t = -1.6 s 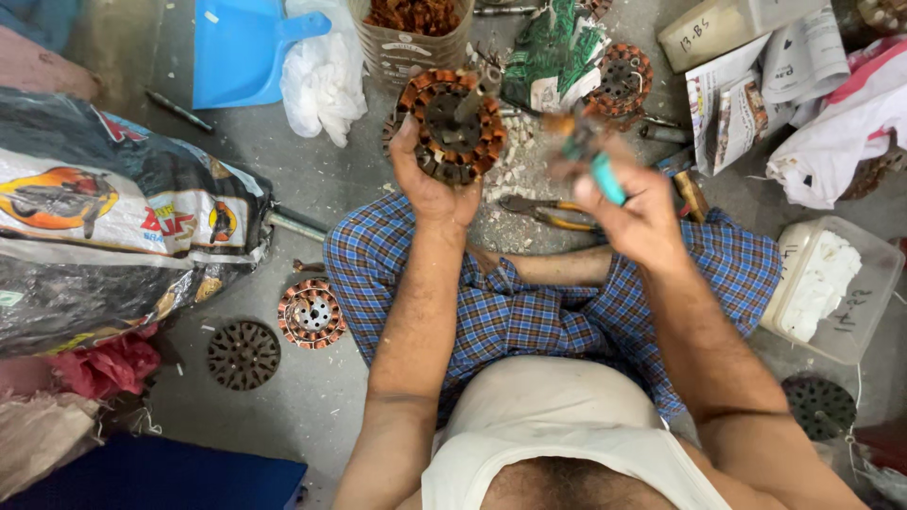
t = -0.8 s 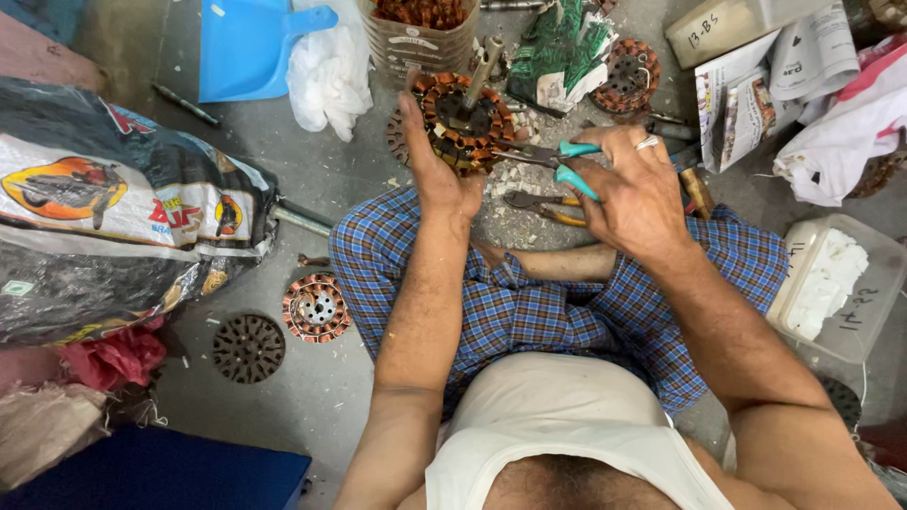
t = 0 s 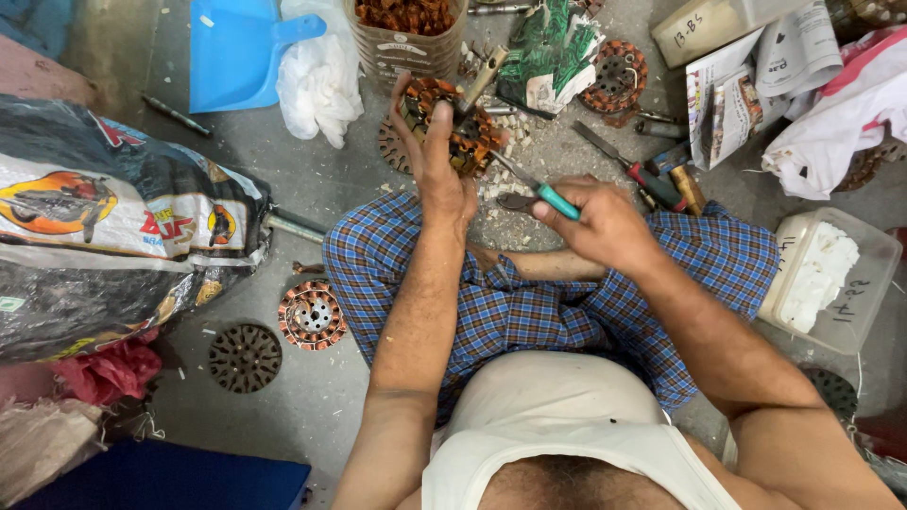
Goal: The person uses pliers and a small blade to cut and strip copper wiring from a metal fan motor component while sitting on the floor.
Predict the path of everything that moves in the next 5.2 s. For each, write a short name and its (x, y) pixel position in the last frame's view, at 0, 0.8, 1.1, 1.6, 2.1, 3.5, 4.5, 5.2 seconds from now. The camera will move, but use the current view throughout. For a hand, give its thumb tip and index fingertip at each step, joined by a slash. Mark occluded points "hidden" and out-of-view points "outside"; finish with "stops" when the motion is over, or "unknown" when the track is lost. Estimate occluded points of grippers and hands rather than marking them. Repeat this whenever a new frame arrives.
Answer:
teal-handled needle-nose pliers: (541, 190) (542, 196) (539, 185) outside (548, 160) (624, 96) (552, 175) (591, 145)
left hand: (443, 118)/(409, 78) (472, 126)/(412, 78) (480, 140)/(430, 66) (402, 110)/(443, 79) (396, 113)/(439, 82) (403, 109)/(428, 68) (421, 111)/(461, 84) (399, 116)/(459, 71)
right hand: (535, 211)/(548, 211) (530, 211)/(532, 213) (533, 206)/(535, 224) (535, 35)/(546, 10) (560, 186)/(561, 165) (598, 112)/(585, 98) (561, 202)/(571, 180) (587, 169)/(566, 191)

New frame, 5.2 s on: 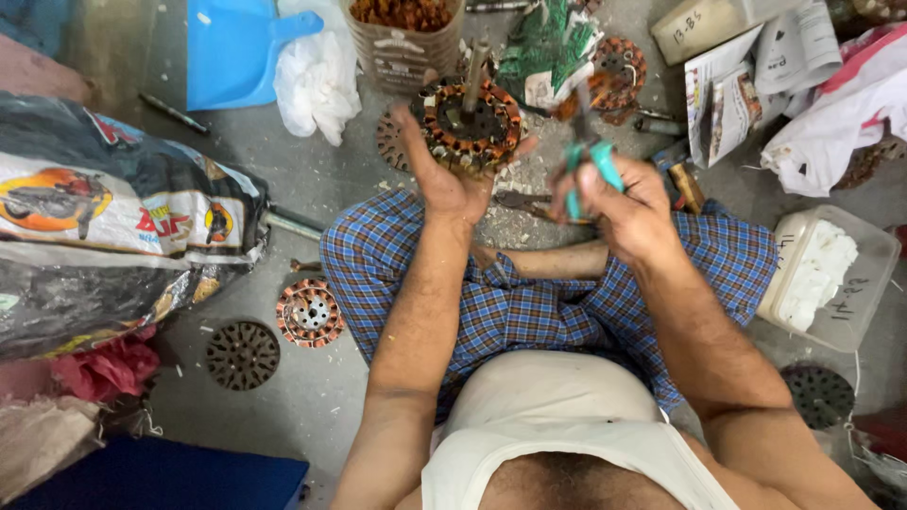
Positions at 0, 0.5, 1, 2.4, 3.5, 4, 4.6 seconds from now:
teal-handled needle-nose pliers: (588, 147) (521, 69) (543, 163) (543, 201) (545, 166) (538, 187) (560, 185)
left hand: (399, 119)/(458, 75) (388, 118)/(462, 98) (411, 111)/(458, 89) (423, 119)/(497, 82) (407, 107)/(443, 77) (432, 117)/(424, 81) (400, 108)/(485, 70)
right hand: (584, 171)/(564, 192) (526, 97)/(530, 80) (553, 186)/(557, 165) (568, 213)/(559, 242) (558, 190)/(559, 169) (529, 212)/(541, 201) (589, 193)/(573, 227)

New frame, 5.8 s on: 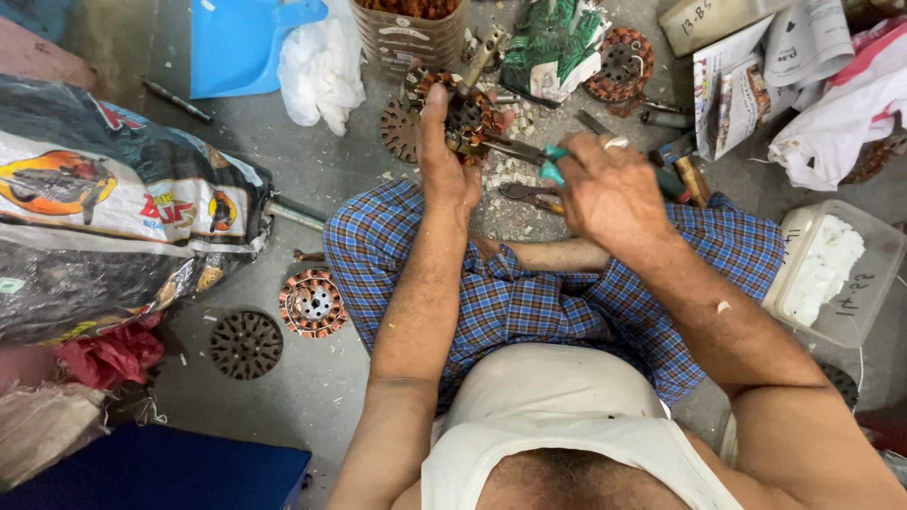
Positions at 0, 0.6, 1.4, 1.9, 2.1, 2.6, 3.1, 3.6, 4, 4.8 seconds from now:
teal-handled needle-nose pliers: (544, 159) (557, 169) (541, 192) (558, 190) (614, 111) (532, 52) (522, 164) (524, 168) (528, 174) (566, 151)
left hand: (435, 92)/(466, 79) (442, 99)/(482, 86) (446, 114)/(443, 61) (399, 114)/(460, 49) (386, 108)/(454, 50) (368, 111)/(417, 64) (380, 109)/(442, 71) (391, 109)/(449, 77) (399, 114)/(441, 81) (381, 110)/(445, 67)
right hand: (561, 181)/(568, 165) (562, 195)/(572, 174) (526, 212)/(530, 209) (584, 199)/(569, 238) (595, 146)/(572, 152) (531, 84)/(538, 73) (526, 191)/(532, 161) (525, 201)/(534, 165) (521, 208)/(546, 180) (582, 179)/(577, 150)

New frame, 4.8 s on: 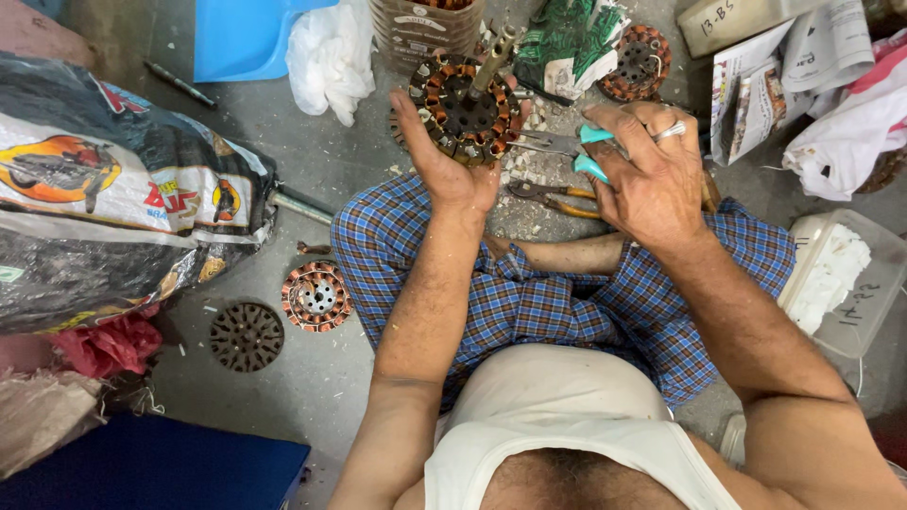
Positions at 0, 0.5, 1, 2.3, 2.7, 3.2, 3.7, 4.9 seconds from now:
fan motor stator with shaft: (466, 109) (465, 107) (478, 107) (453, 107) (459, 107) (455, 101) (453, 99) (529, 125)
teal-handled needle-nose pliers: (578, 149) (558, 177) (557, 168) (559, 144) (542, 172) (533, 159) outside (584, 105)
left hand: (391, 101)/(458, 59) (403, 100)/(465, 63) (427, 106)/(485, 66) (400, 94)/(453, 60) (435, 91)/(438, 63) (422, 100)/(451, 61) (377, 105)/(436, 50) (565, 154)/(511, 64)
right hand: (594, 177)/(590, 148) (547, 197)/(559, 190) (539, 193)/(569, 187) (579, 172)/(572, 141) (534, 193)/(544, 188) (523, 187)/(542, 184) (588, 4)/outside (567, 138)/(572, 122)

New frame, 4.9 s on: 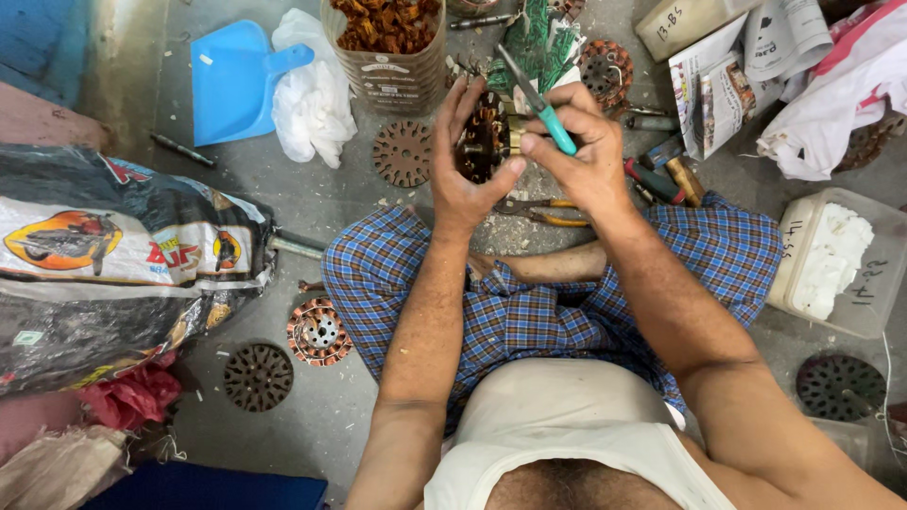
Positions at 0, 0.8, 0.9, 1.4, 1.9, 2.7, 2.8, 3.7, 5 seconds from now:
fan motor stator with shaft: (485, 137) (491, 153) (501, 150) (486, 145) (495, 145) (486, 146) (487, 145) (498, 129) (522, 127)
teal-handled needle-nose pliers: (543, 109) (572, 143) stops
yellow-handled cutting pliers: (536, 211) (536, 211) (538, 205) (564, 178) (553, 177) (536, 176) (533, 176) (546, 177) (562, 180)
left hand: (520, 161)/(458, 83) (477, 127)/(445, 130) (486, 134)/(462, 133) (495, 145)/(477, 125) (496, 158)/(492, 127) (490, 161)/(492, 129) (494, 158)/(495, 128) (493, 145)/(488, 118) (527, 142)/(525, 111)
right hand: (524, 144)/(527, 129) (559, 219)/(565, 197) (557, 214)/(556, 189) (549, 192)/(562, 207) (545, 200)/(535, 189) (513, 201)/(535, 191) (514, 203)/(534, 196) (529, 203)/(537, 210) (557, 205)/(554, 222)

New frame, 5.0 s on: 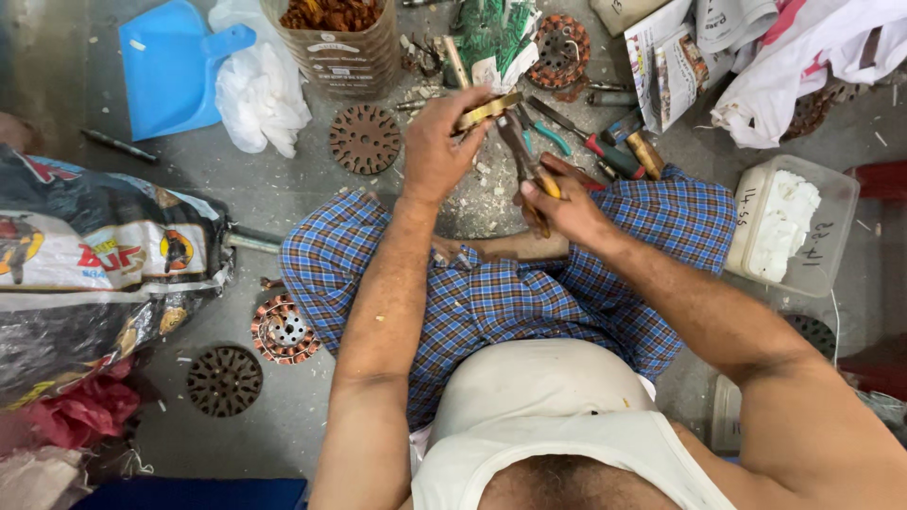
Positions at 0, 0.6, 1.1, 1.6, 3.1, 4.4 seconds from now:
fan motor stator with shaft: (485, 111) (476, 116) (486, 122) (485, 126) (475, 117) (484, 133)
yellow-handled cutting pliers: (527, 162) (523, 180) (534, 164) (540, 174) (528, 170) (532, 176)
left hand: (491, 126)/(487, 93) (487, 130)/(477, 101) (498, 140)/(496, 105) (500, 158)/(495, 112) (482, 126)/(483, 103) (508, 143)/(503, 113)
right hand: (524, 189)/(522, 206) (537, 204)/(515, 211) (548, 194)/(527, 187) (542, 199)/(535, 230) (509, 210)/(530, 227) (547, 202)/(531, 220)

